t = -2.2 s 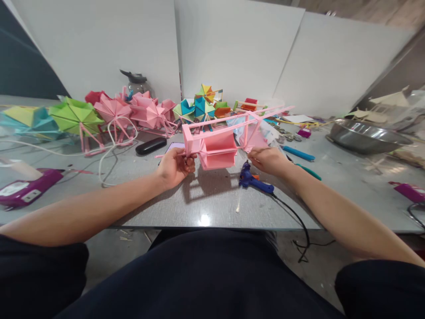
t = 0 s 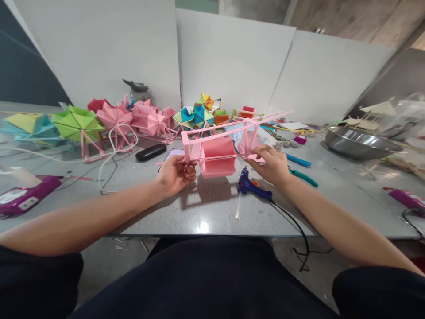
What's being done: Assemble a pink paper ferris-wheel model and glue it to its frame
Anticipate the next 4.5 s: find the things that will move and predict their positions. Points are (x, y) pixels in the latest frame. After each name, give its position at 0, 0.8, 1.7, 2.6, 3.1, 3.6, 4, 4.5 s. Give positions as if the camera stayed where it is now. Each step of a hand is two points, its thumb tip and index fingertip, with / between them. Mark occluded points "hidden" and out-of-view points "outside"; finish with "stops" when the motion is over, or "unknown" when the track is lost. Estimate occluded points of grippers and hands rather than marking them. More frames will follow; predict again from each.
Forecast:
pink paper ferris wheel with frame: (218, 155) (224, 155) (229, 155) (230, 181) (230, 200) (225, 214) (207, 160) (208, 158)
left hand: (186, 158)/(192, 161) (190, 154)/(197, 163) (195, 161)/(198, 160) unknown

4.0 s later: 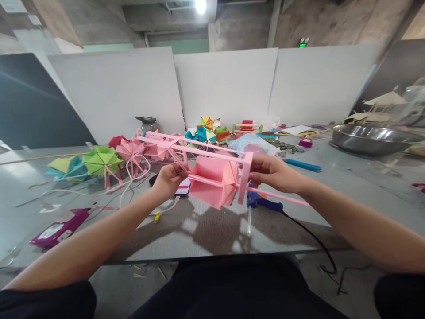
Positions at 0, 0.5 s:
right hand: (244, 180)/(240, 175) (239, 193)/(241, 185)

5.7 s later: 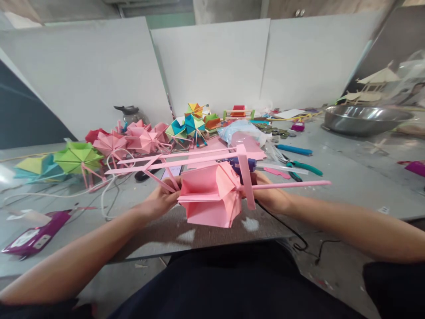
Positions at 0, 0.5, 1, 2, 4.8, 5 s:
pink paper ferris wheel with frame: (209, 191) (205, 191) (167, 156) (172, 180) (181, 170) (187, 171)
blue hot glue gun: (240, 166) (235, 170) (274, 136) (261, 178) (242, 188) (240, 190)
left hand: (192, 197)/(189, 196) (187, 192)/(187, 191) (154, 166)/(158, 153) (153, 180)/(154, 167) (161, 175)/(157, 174) (167, 175)/(161, 176)
right hand: (234, 193)/(234, 189) (230, 193)/(227, 192) (269, 142)/(261, 152) (271, 194)/(253, 191) (254, 192)/(249, 190) (259, 194)/(241, 187)

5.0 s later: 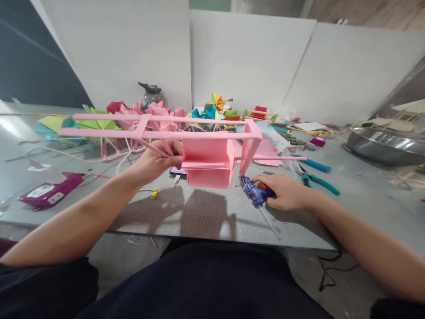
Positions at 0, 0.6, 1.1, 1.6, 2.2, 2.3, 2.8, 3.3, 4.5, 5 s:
pink paper ferris wheel with frame: (209, 159) (222, 162) (227, 167) (229, 172) (231, 173) (231, 173) (231, 172) (223, 161) (228, 171) (227, 171)
left hand: (190, 159)/(182, 159) (203, 171)/(195, 170) (206, 176)/(199, 175) (206, 178)/(200, 176) (209, 180)/(201, 178) (209, 179)/(201, 178) (208, 178)/(200, 177) (204, 170)/(194, 169) (207, 179)/(201, 178) (207, 180)/(201, 178)
right hand: (269, 199)/(252, 188) (251, 188)/(267, 172) (254, 181)/(272, 168) (255, 177)/(273, 175) (258, 175)/(273, 175) (258, 175)/(273, 175) (254, 176)/(270, 174) (266, 171)/(276, 173) (263, 175)/(271, 169) (263, 177)/(271, 173)

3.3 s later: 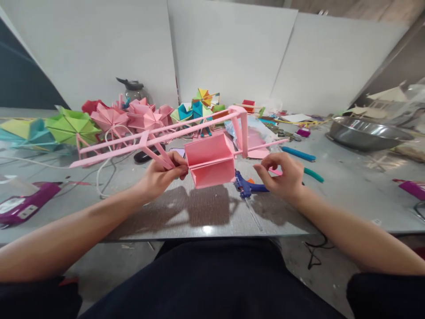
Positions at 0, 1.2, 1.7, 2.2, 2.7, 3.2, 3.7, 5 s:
pink paper ferris wheel with frame: (211, 159) (216, 168) (215, 168) (204, 156) (198, 152) (203, 159) (209, 167) (208, 168)
blue hot glue gun: (248, 187) (248, 187) (248, 187) (245, 187) (288, 146) (274, 161) (271, 166) (271, 169)
left hand: (191, 169)/(182, 169) (195, 178)/(190, 177) (195, 179)/(189, 177) (186, 164)/(177, 165) (176, 157)/(172, 162) unknown
right hand: (254, 165)/(263, 167) (250, 170)/(259, 163) (251, 172)/(259, 167) (251, 200)/(251, 189) (293, 156)/(275, 157) (280, 169)/(266, 164) (274, 176)/(271, 175) (272, 181)/(270, 176)

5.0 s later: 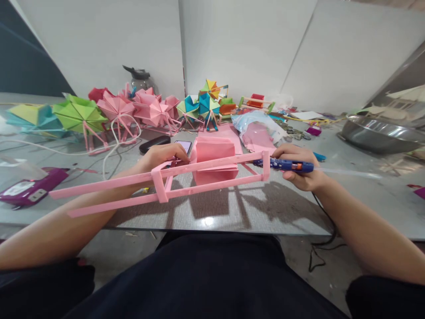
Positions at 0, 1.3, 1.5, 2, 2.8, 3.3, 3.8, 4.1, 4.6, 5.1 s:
pink paper ferris wheel with frame: (214, 161) (216, 163) (216, 162) (215, 160) (202, 136) (211, 158) (209, 162) (204, 150) (209, 154) (209, 152)
blue hot glue gun: (284, 165) (286, 166) (287, 165) (287, 165) (284, 157) (361, 175) (359, 185) stops
left hand: (185, 166)/(186, 167) (184, 169)/(186, 168) (184, 167)/(184, 168) (190, 167)/(184, 167) (183, 148)/(173, 147) (192, 162)/(183, 161) (187, 164)/(181, 162) (183, 157)/(177, 156) (189, 161)/(183, 159) (190, 161)/(183, 158)
right hand: (281, 178)/(278, 173) (280, 180)/(281, 175) (282, 178)/(284, 175) (281, 178)/(284, 175) (280, 170)/(285, 165) (350, 175)/(358, 176) unknown

